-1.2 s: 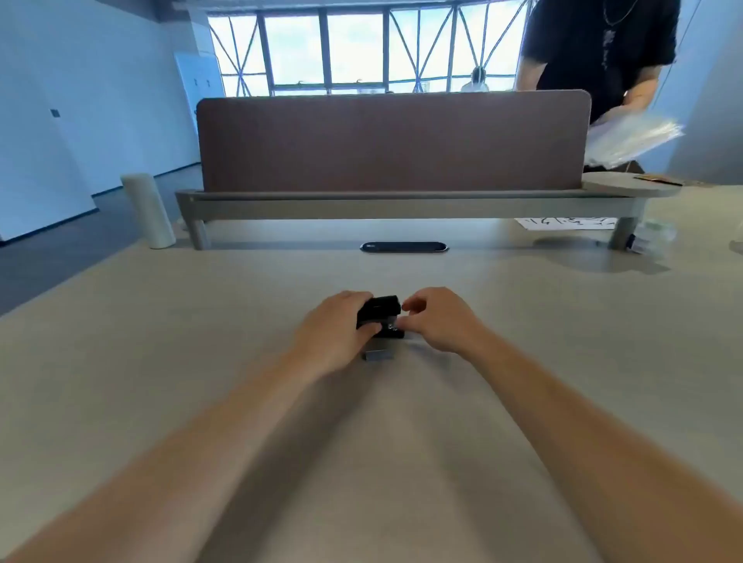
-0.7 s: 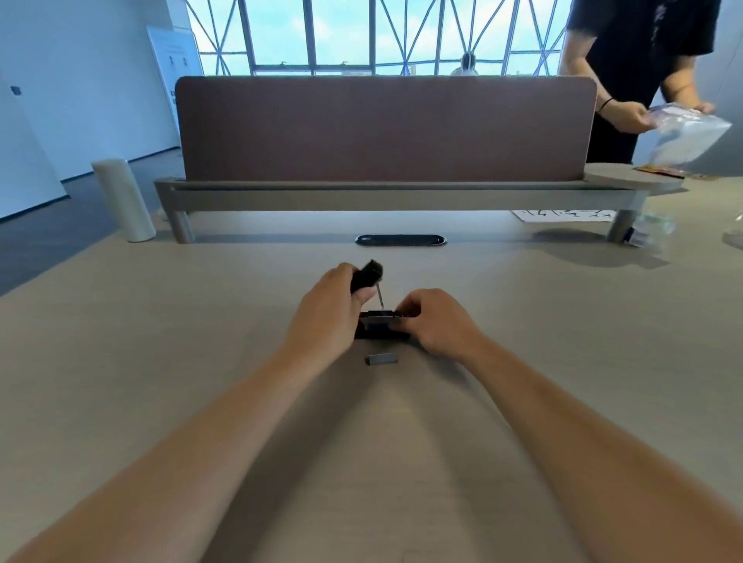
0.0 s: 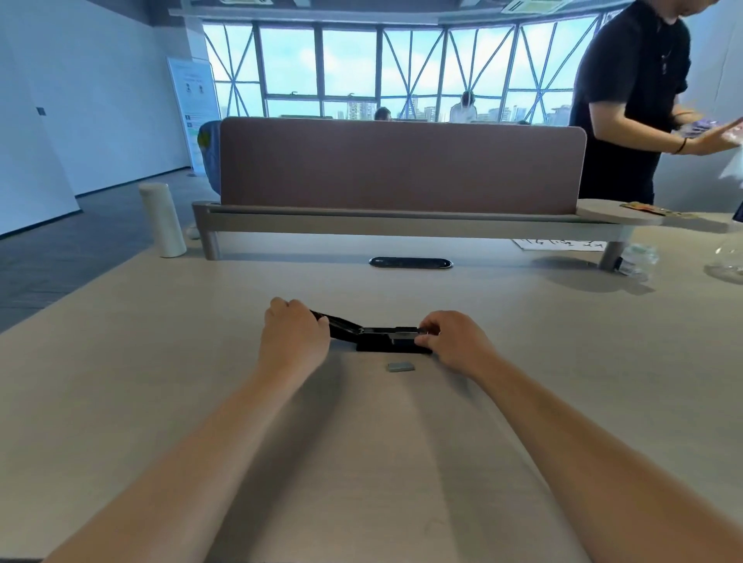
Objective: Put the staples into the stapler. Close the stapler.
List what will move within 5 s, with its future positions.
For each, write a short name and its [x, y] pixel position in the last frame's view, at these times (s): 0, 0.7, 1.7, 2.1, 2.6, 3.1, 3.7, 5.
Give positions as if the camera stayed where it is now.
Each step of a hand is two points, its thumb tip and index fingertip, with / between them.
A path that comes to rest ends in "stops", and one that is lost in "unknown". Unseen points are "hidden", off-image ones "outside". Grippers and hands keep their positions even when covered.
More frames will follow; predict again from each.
black stapler: [381, 338] [393, 338] [393, 338] [393, 338] [388, 341] [389, 342] [414, 340] [239, 288]
strip of silver staples: [401, 367] [398, 366] [408, 331] [407, 329] [406, 334] [406, 334] hidden hidden
left hand: [319, 312]/[299, 316] [393, 362]/[389, 353] [399, 323]/[402, 322] [398, 323]/[401, 322] [341, 315]/[325, 311] [372, 287]/[372, 254] [407, 334]/[418, 323] [231, 296]/[234, 293]
right hand: [417, 336]/[421, 333] [407, 365]/[404, 362] [414, 326]/[414, 326] [415, 325]/[414, 326] [419, 343]/[422, 336] [416, 342]/[417, 337] [414, 346]/[419, 343] [273, 292]/[274, 280]

